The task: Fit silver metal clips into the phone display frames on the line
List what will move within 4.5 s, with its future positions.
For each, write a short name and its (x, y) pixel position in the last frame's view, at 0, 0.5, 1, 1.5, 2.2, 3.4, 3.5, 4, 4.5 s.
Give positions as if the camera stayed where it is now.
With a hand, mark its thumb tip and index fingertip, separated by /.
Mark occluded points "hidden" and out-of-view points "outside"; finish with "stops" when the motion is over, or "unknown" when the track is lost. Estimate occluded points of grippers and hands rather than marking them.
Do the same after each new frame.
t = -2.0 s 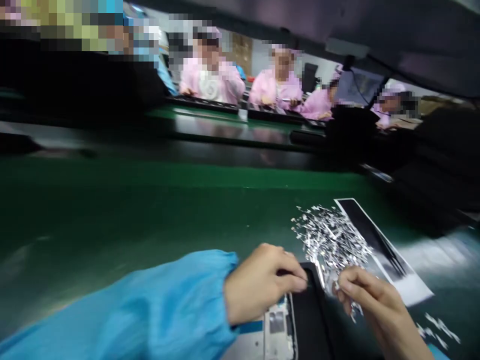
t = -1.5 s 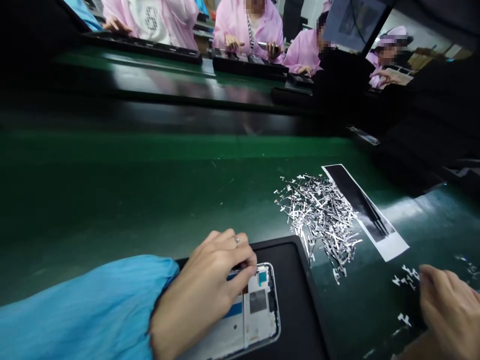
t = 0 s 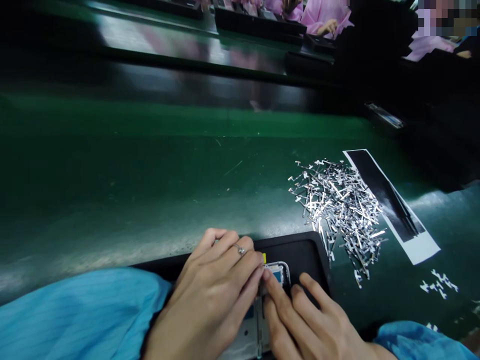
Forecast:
left hand: (257, 262)/(262, 277) (251, 268)/(259, 284) (247, 269)/(259, 283) (243, 274)/(264, 281) (242, 276)/(265, 279) (243, 276)/(264, 279) (243, 278)/(266, 280) (253, 280)/(265, 274) (240, 269)/(259, 274)
right hand: (289, 331)/(264, 310) (289, 330)/(264, 304) (290, 331)/(266, 303) (293, 326)/(270, 303) (288, 325)/(277, 310) (290, 326)/(271, 312) stops

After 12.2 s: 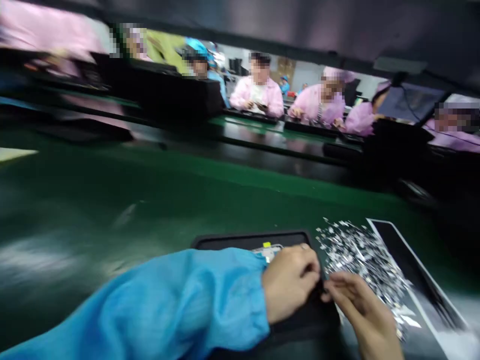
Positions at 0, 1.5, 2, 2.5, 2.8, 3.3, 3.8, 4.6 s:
silver phone display frame: (265, 253) (265, 253) (265, 253) (265, 253) (268, 297) (268, 308) (269, 306) (271, 303)
small silver metal clip: (323, 281) hidden hidden hidden (283, 265) hidden hidden (281, 279)
right hand: (332, 293)/(330, 283) (410, 325)/(404, 315) outside outside/(412, 329) (321, 324)/(302, 327) (294, 331)/(283, 356) (297, 319)/(283, 320) (295, 309)/(283, 312)

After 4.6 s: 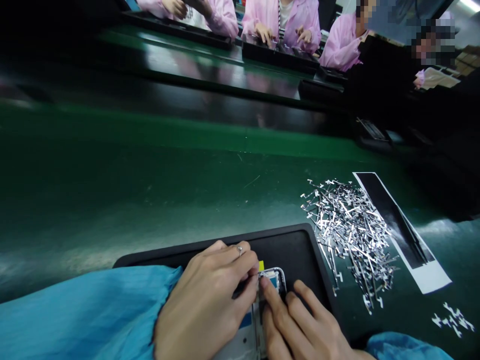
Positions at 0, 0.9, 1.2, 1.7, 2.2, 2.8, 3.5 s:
silver phone display frame: (247, 322) (245, 318) (247, 320) (244, 321) (247, 322) (235, 321) (230, 321)
small silver metal clip: (259, 275) (258, 274) (258, 274) (258, 274) (258, 274) (249, 274) (249, 276)
left hand: (250, 267)/(253, 286) (239, 270)/(255, 288) (241, 277)/(255, 294) (238, 280)/(258, 282) (232, 291)/(257, 286) (225, 277)/(245, 286) (234, 271)/(223, 284)
right hand: (282, 321)/(266, 314) (272, 319)/(266, 311) (269, 323)/(263, 311) (271, 320)/(263, 315) (275, 315)/(267, 319) (269, 316)/(260, 311) (270, 320)/(264, 323)

